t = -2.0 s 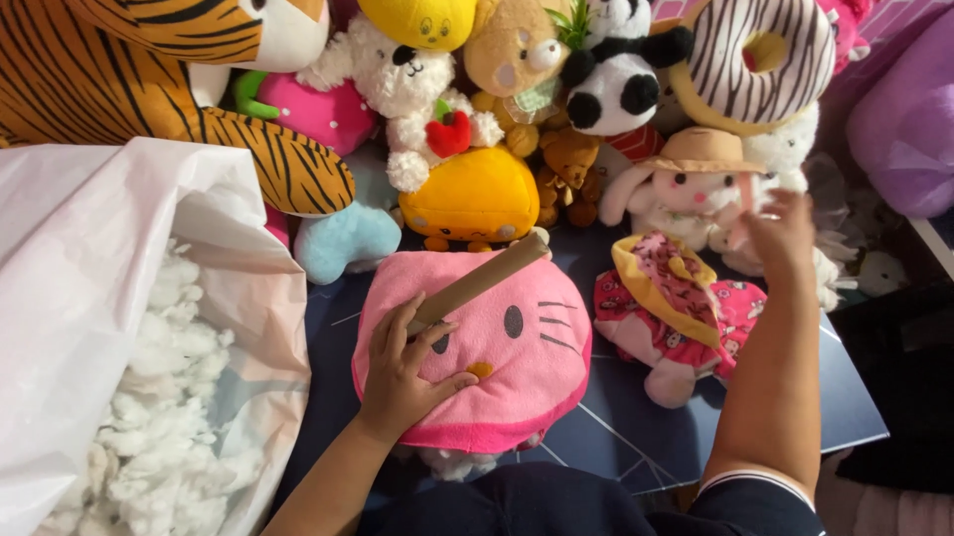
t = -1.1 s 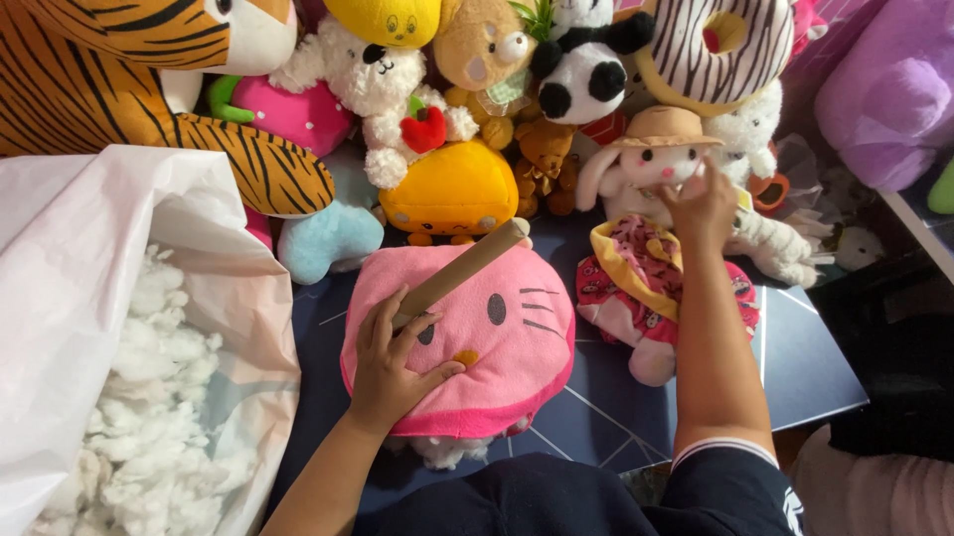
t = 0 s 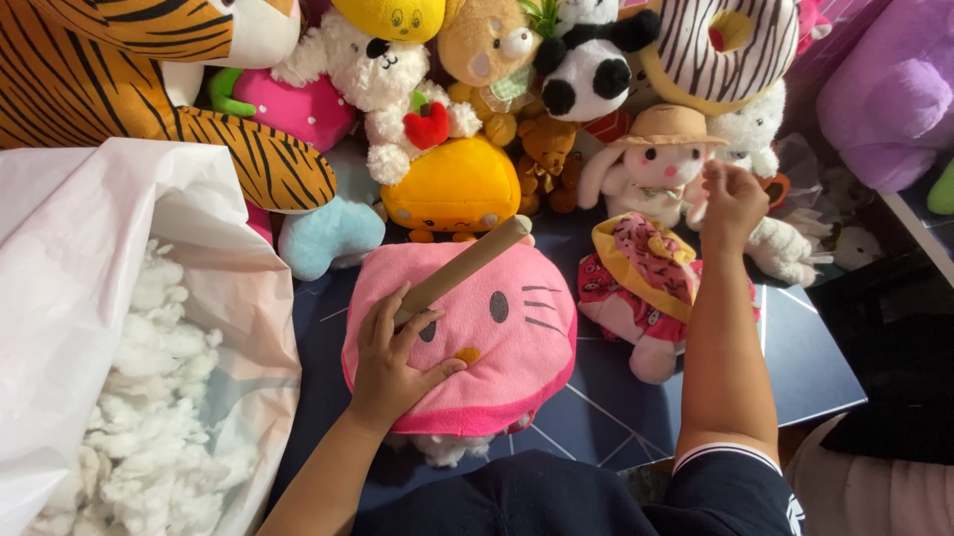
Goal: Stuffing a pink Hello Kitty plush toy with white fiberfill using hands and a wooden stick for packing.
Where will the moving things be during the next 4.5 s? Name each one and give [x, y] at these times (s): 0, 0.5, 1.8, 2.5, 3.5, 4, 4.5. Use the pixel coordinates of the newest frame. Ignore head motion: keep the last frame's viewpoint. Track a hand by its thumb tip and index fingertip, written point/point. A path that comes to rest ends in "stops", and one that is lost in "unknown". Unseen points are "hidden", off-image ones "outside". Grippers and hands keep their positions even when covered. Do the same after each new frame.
pink and yellow donut plush cover: [645, 262] [645, 262] [677, 294] [703, 278] [677, 290] [722, 278] [734, 284]
unstuffed plush with pink patterned dress: [648, 319] [648, 319] [648, 319] [666, 311] [775, 337] [811, 335] [792, 347]
right hand: [710, 158]/[708, 166] [690, 158]/[696, 158] [669, 365]/[670, 325] [719, 310]/[708, 295] [658, 317]/[700, 277] [711, 298]/[756, 268] [613, 326]/[607, 297]

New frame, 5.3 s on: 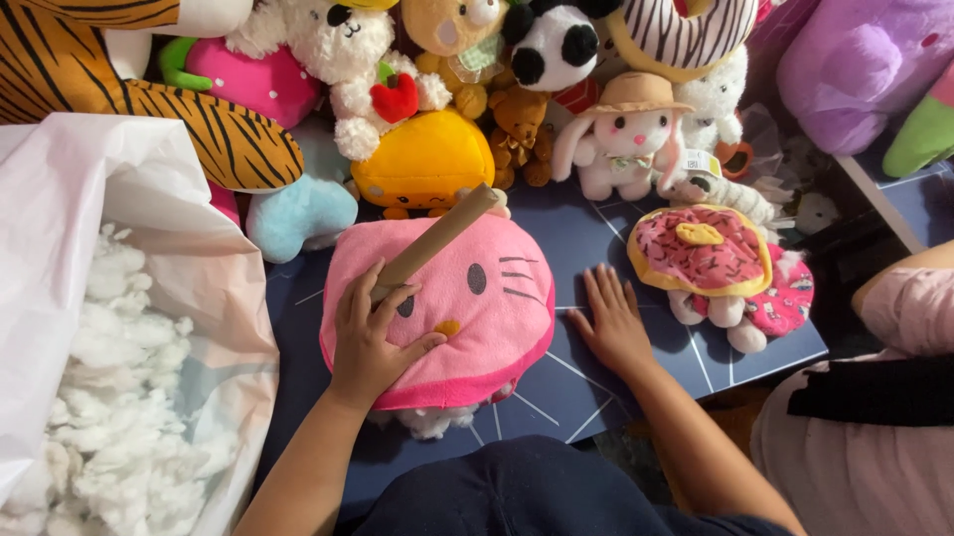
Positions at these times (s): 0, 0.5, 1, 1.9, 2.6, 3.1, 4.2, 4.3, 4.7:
right hand: [568, 313]/[585, 272] [578, 206]/[638, 191] [531, 210]/[557, 181] [502, 221]/[499, 196] [596, 360]/[588, 320] [598, 341]/[610, 310] [515, 207]/[541, 185] [524, 200]/[547, 181] [540, 207]/[570, 191]

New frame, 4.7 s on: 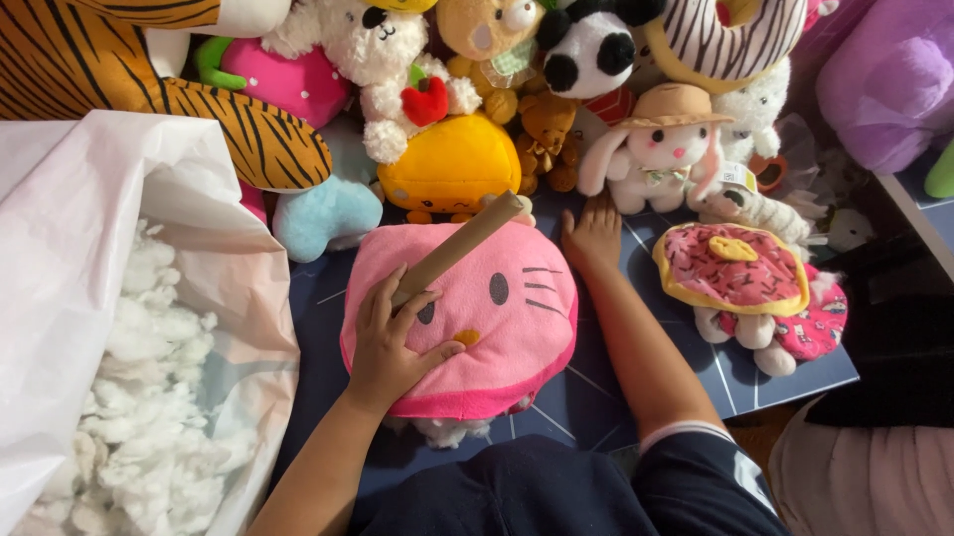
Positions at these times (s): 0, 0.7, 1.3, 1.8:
right hand: [563, 212]/[595, 197] [752, 424]/[759, 426] [715, 387]/[745, 376] [569, 347]/[564, 311]

